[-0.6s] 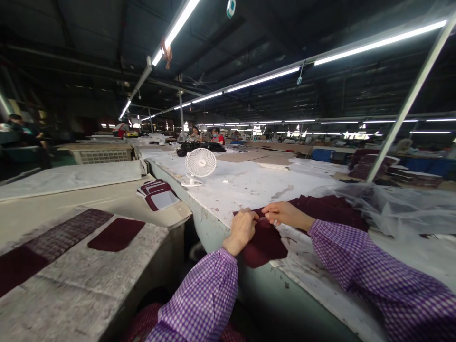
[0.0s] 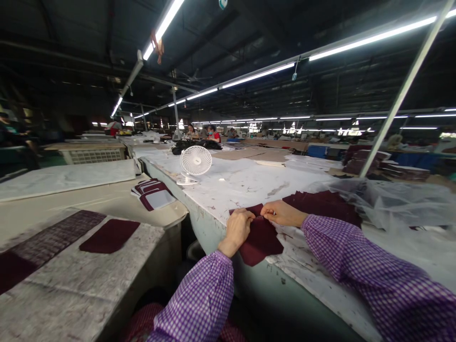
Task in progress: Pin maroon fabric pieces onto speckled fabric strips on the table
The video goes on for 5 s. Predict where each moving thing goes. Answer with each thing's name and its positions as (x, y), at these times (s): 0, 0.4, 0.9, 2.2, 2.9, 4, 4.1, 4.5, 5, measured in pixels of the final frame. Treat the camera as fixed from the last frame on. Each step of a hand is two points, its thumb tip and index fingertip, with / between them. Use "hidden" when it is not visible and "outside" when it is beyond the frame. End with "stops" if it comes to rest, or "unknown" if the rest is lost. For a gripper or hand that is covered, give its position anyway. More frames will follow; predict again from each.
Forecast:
left hand: (250, 218)/(256, 219) (249, 218)/(256, 219) (248, 219)/(256, 220) (247, 220)/(256, 222) (239, 221)/(243, 223) (227, 221)/(231, 221) (227, 222)/(232, 224) (223, 220)/(229, 223) (233, 215)/(239, 212)
right hand: (267, 216)/(263, 219) (266, 216)/(264, 219) (265, 216)/(263, 219) (267, 219)/(262, 221) (262, 221)/(253, 220) (255, 223)/(239, 222) (255, 222)/(239, 222) (253, 221)/(233, 223) (247, 228)/(245, 223)

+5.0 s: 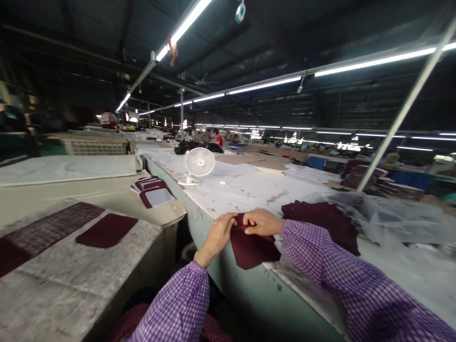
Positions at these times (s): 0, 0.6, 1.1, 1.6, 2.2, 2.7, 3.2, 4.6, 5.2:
maroon fabric piece: (252, 247) (319, 215) hidden hidden hidden hidden hidden hidden hidden
maroon fabric piece: (239, 219) (239, 219) (255, 224) (236, 211) (224, 240) (230, 270) (232, 264) (204, 219) (131, 253)
maroon fabric piece: hidden hidden hidden (253, 228) (280, 248) (277, 256) (269, 250) (260, 208) (258, 212)
left hand: (234, 219)/(239, 216) (259, 243)/(251, 230) (240, 220)/(241, 225) (226, 212)/(224, 218) (193, 206)/(200, 207) (238, 236)/(233, 220) (229, 228)/(229, 236) (169, 210)/(174, 210) (141, 215)/(148, 214)
right hand: (247, 233)/(245, 227) (319, 201)/(315, 194) (262, 203)/(262, 204) (254, 216)/(246, 194) (251, 207)/(249, 214) (246, 216)/(247, 222) (242, 214)/(239, 217) (265, 192)/(262, 187) (263, 198)/(261, 191)

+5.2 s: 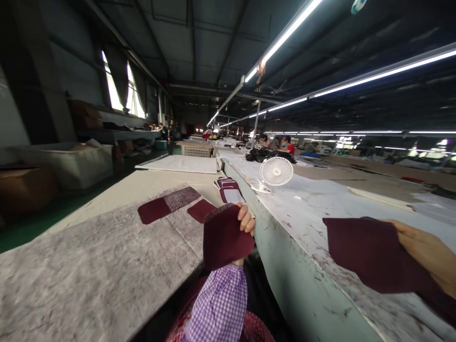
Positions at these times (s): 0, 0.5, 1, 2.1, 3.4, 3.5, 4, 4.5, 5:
maroon fabric piece: (227, 237) (262, 245) (295, 249) (400, 326) (375, 317) (375, 317) (377, 319) (379, 321) (376, 317)
maroon fabric piece: (369, 253) (355, 250) (341, 248) stops
left hand: (235, 209)/(242, 210) (271, 220)/(271, 225) (284, 227)/(282, 225) (379, 272)/(377, 268) (362, 273)/(379, 280) (359, 272)/(376, 281) (363, 275)/(374, 287) (361, 274)/(373, 285) (341, 265)/(346, 276)

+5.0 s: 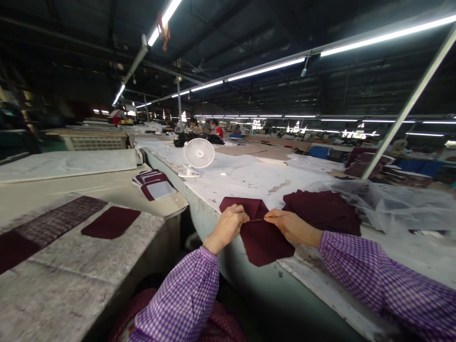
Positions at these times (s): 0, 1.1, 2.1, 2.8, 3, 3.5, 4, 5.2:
maroon fabric piece: (265, 241) (263, 242) (263, 243) (263, 242) (280, 210) hidden hidden hidden
maroon fabric piece: (246, 206) (246, 206) (246, 206) (246, 206) (242, 208) (229, 235) (223, 245) (195, 235)
maroon fabric piece: hidden hidden hidden hidden (254, 224) (269, 232) (277, 247) (301, 206)
left hand: (246, 217)/(250, 224) (238, 219)/(242, 223) (235, 221)/(238, 224) (229, 204)/(221, 203) (231, 204)/(227, 206) (211, 220)/(215, 208) (198, 216)/(208, 211) (187, 204)/(188, 208)
right hand: (276, 224)/(263, 225) (267, 222)/(248, 221) (265, 219)/(241, 221) (257, 225)/(253, 219) (287, 199)/(284, 200) (263, 212)/(248, 194) (251, 217)/(251, 220) (291, 161)/(290, 168)

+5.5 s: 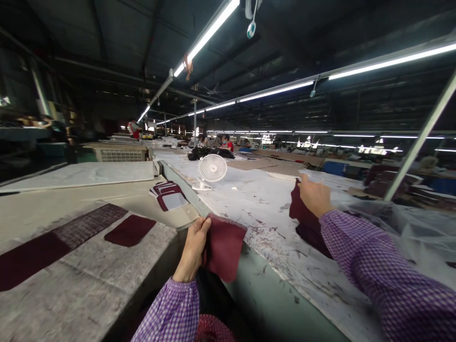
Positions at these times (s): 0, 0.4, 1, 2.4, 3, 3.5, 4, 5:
maroon fabric piece: (225, 247) (250, 256) (280, 277) (280, 265) stops
maroon fabric piece: (302, 209) (282, 220) stops
left hand: (217, 218)/(215, 222) (238, 225)/(234, 230) (261, 221)/(265, 232) (275, 237)/(279, 237) (271, 237)/(278, 242) (267, 238)/(272, 241) (258, 238)/(260, 245) (248, 237)/(251, 243)
right hand: (298, 190)/(298, 185) (274, 209)/(267, 216) (288, 251)/(270, 234) (285, 235)/(284, 238) (288, 238)/(285, 240) (283, 238)/(275, 240) (283, 242)/(268, 241) (276, 241)/(256, 239)

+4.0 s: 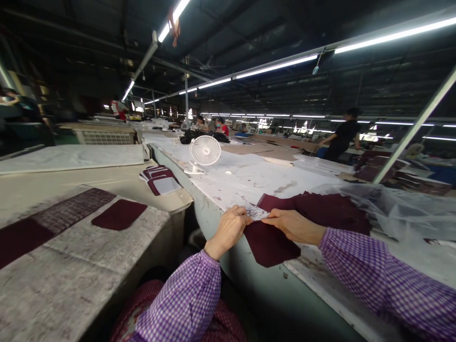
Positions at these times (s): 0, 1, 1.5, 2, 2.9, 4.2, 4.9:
maroon fabric piece: (270, 243) (268, 244) (268, 242) (291, 212) hidden hidden hidden
maroon fabric piece: (274, 202) (274, 202) (274, 202) (274, 202) (275, 207) (271, 237) (270, 238)
left hand: (250, 220)/(252, 227) (240, 220)/(243, 225) (238, 216)/(242, 221) (238, 216)/(242, 221) (238, 216)/(242, 221) (260, 216)/(266, 218) (258, 216)/(266, 220)
right hand: (274, 223)/(260, 223) (268, 222)/(248, 221) (261, 224)/(246, 216) (293, 201)/(288, 197) (270, 199)/(271, 198) (275, 213)/(271, 215) (277, 219)/(271, 218)

